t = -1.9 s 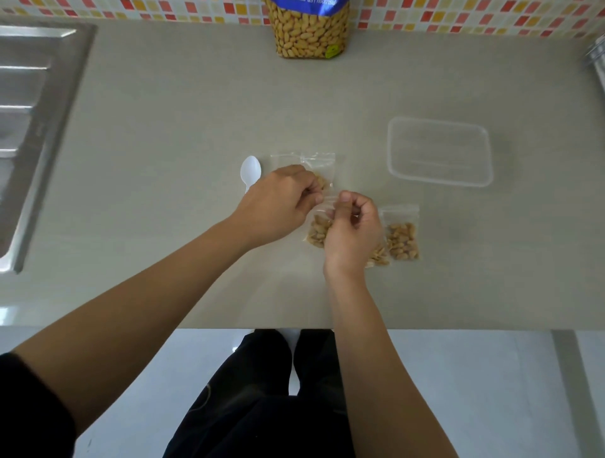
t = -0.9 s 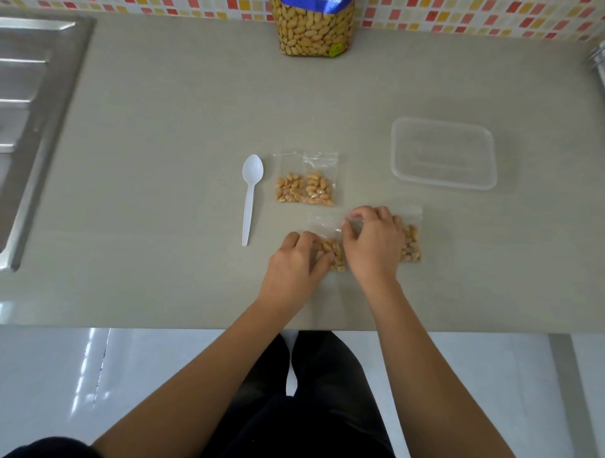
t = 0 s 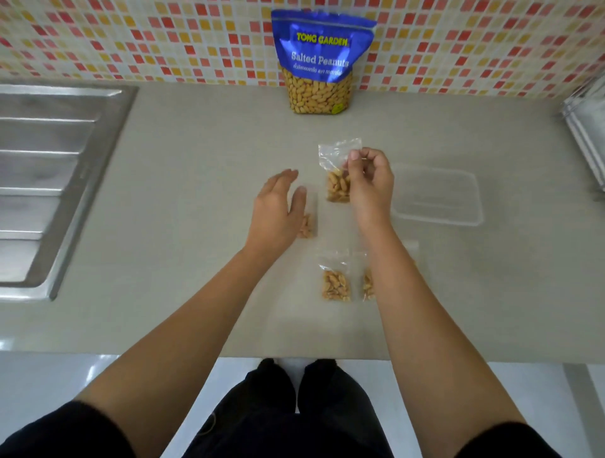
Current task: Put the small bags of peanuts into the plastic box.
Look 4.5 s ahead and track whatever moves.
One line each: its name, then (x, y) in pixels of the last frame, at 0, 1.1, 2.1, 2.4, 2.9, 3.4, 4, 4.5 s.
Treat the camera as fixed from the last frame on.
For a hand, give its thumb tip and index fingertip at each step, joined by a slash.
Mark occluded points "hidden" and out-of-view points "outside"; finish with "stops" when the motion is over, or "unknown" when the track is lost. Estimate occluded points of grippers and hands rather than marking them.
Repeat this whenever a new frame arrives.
small clear bag of peanuts: (338, 175) (352, 193) (302, 279) stops
small clear bag of peanuts: (306, 220) (306, 220) (306, 220) (294, 215) (308, 197) (338, 218) (338, 223) (346, 217)
left hand: (303, 183)/(296, 167) (336, 158)/(329, 160) (286, 240)/(287, 231) (288, 249)/(297, 234) (283, 180)/(278, 172) (333, 179)/(332, 179) (329, 188)/(325, 190) (312, 183)/(309, 188)
right hand: (354, 151)/(354, 153) (378, 157)/(371, 160) (322, 215)/(326, 205) (306, 204)/(311, 198) (320, 174)/(320, 172) (348, 182)/(344, 182) (357, 191)/(353, 191) (372, 188)/(368, 188)

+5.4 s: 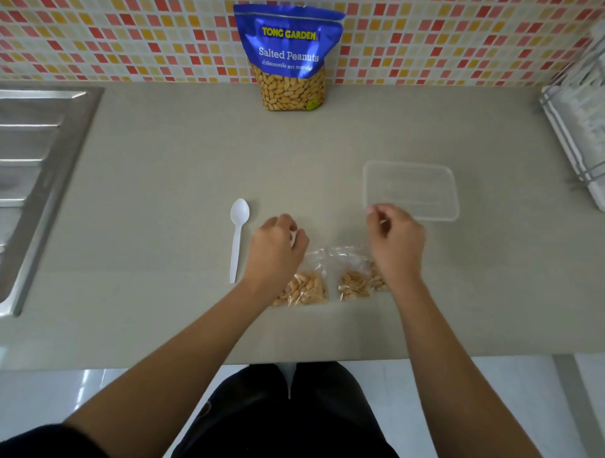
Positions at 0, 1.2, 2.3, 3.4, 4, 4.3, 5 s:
small clear bag of peanuts: (378, 275) (378, 275) (378, 275) (381, 266) (372, 224) (331, 202) (327, 207)
small clear bag of peanuts: (282, 294) (282, 294) (282, 294) (278, 281) (286, 239) (297, 204) (293, 207)
clear plastic box: (410, 193) (314, 200) stops
clear plastic lid: (411, 190) (314, 197) (315, 145) stops
left hand: (301, 223)/(296, 224) (275, 207)/(272, 196) (269, 149)/(276, 148) (295, 285)/(281, 271) (271, 230)/(277, 217) (281, 196)/(283, 182) (284, 218)/(280, 222)
right hand: (379, 206)/(377, 204) (348, 212)/(363, 192) (350, 158)/(355, 156) (376, 275)/(375, 263) (364, 232)/(373, 209) (333, 205)/(335, 187) (341, 224)/(338, 220)

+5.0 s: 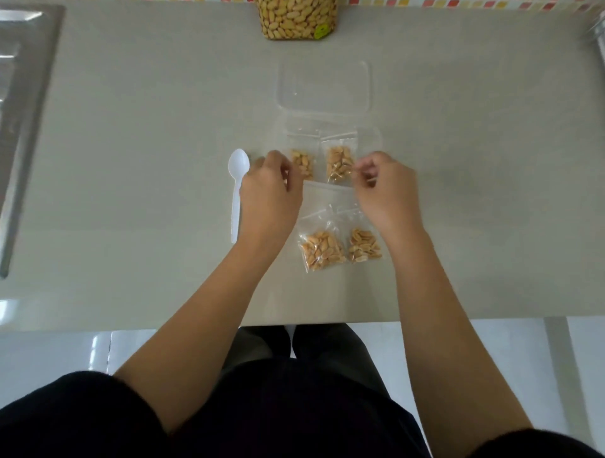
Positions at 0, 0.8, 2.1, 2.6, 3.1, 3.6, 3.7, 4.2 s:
small clear bag of peanuts: hidden (318, 239) (300, 158) (305, 164) hidden hidden hidden hidden
small clear bag of peanuts: (362, 239) (362, 239) (362, 239) (356, 234) (340, 159) (335, 161) (335, 162) (322, 161)
small clear bag of peanuts: (321, 244) (326, 236) (346, 159) (346, 159) hidden hidden hidden hidden
left hand: (291, 172)/(287, 176) (310, 230)/(310, 220) (326, 174)/(324, 176) (347, 233)/(340, 209) (332, 150)/(326, 141) (321, 173)/(327, 158) (329, 170)/(329, 159) (280, 93)/(269, 91)
right hand: (356, 179)/(352, 174) (344, 216)/(346, 214) (377, 145)/(386, 125) (377, 146)/(366, 158) (376, 146)/(377, 169) stops

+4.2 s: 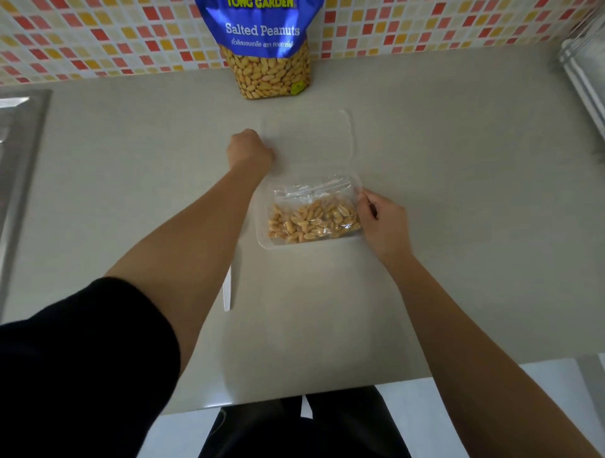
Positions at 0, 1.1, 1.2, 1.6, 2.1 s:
clear plastic lid: (307, 137) (310, 141) (308, 135) (300, 164) (308, 206)
left hand: (263, 151)/(252, 149) (302, 139)/(258, 132) (292, 127)/(259, 117) (259, 182)/(233, 156) (272, 210)/(245, 186)
right hand: (362, 195)/(367, 216) (360, 193)/(362, 213) (361, 193)/(361, 211) (386, 182)/(374, 183) (365, 190)/(363, 179)

